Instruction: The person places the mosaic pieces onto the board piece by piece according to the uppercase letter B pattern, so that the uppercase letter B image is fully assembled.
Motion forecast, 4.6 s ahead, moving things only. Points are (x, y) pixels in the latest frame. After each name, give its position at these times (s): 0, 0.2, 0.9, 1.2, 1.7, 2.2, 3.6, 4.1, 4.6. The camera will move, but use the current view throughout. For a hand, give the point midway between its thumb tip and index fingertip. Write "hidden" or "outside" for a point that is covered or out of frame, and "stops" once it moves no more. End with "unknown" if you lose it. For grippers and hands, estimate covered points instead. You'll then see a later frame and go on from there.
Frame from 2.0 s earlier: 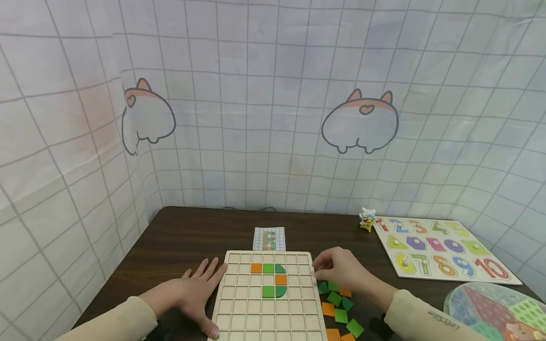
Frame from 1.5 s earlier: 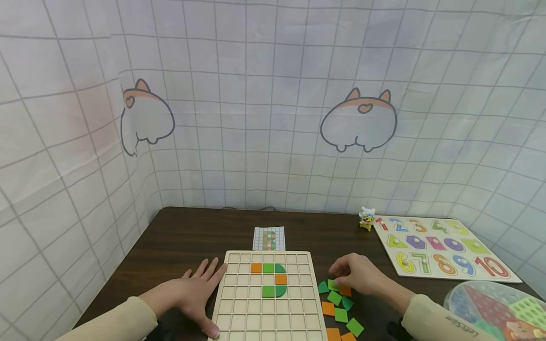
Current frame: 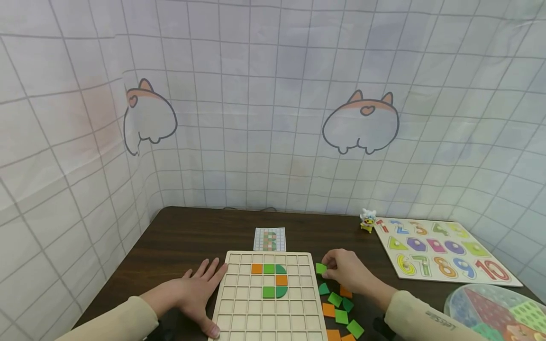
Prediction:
light green square tile: (322, 269) (307, 269) (266, 275) (259, 278) (256, 280) stops
right hand: (320, 267) (306, 266) (266, 274) (260, 276) (256, 279) (256, 276) (310, 263) (338, 283) (338, 279)

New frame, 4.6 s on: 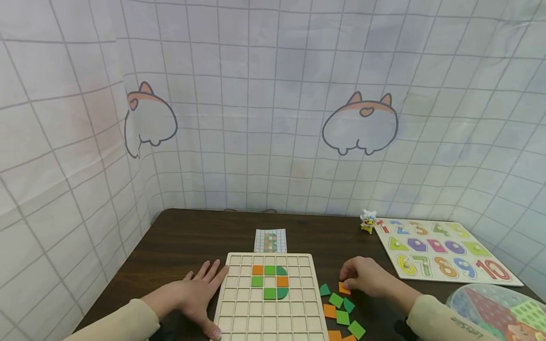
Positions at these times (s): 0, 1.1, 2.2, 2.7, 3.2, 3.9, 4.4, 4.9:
orange square tile: (344, 288) (338, 277) (263, 289) (256, 293) stops
right hand: (339, 280) (334, 276) (263, 286) (255, 290) (255, 293) (255, 292) (255, 293) (288, 278)

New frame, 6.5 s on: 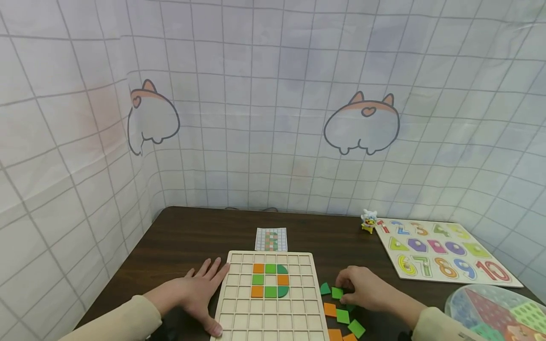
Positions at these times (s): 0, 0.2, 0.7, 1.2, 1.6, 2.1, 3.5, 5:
light green square tile: (337, 293) (337, 293) (336, 286) (300, 287) (271, 299) (258, 304) stops
right hand: (334, 292) (334, 292) (332, 284) (299, 286) (272, 297) (259, 302) (257, 303) (324, 305)

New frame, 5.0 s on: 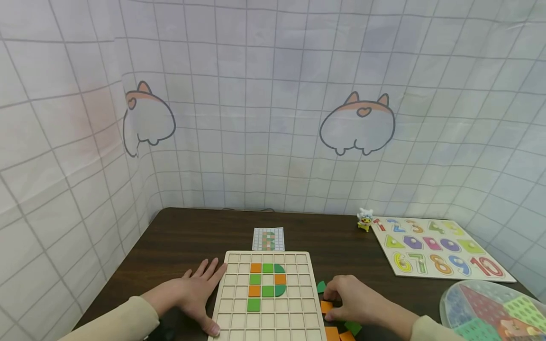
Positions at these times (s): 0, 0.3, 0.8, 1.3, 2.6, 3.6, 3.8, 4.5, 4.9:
orange square tile: (327, 307) (326, 306) (325, 299) (298, 299) (266, 305) stops
right hand: (321, 304) (322, 305) (321, 299) (295, 298) (267, 305) (282, 293) (298, 281) (317, 284) (321, 288)

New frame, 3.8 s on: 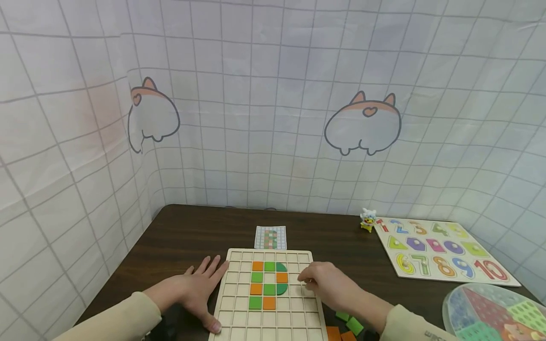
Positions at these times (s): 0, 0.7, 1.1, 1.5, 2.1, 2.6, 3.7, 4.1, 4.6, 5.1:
dark green quarter-circle tile: hidden (323, 287) (325, 290) (322, 283) (293, 291) (282, 303) stops
right hand: (300, 280) (319, 284) (323, 287) (318, 282) (291, 289) (281, 298) (282, 300) (283, 298) (302, 291) (329, 287)

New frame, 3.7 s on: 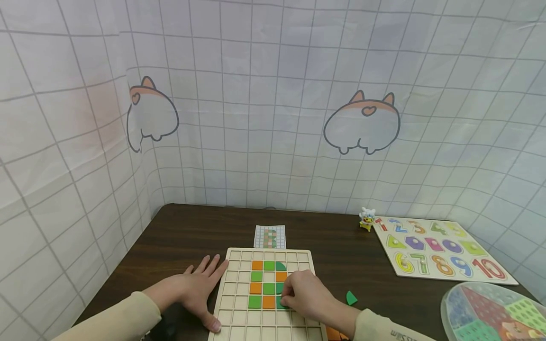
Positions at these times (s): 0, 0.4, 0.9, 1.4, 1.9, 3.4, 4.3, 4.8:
orange square tile: (333, 333) (333, 333) (333, 333) (333, 333) (333, 333) (331, 331) (333, 327) (304, 316)
right hand: (281, 299) (282, 297) (302, 290) (329, 286) (338, 293) (328, 324) (330, 323) (303, 315)

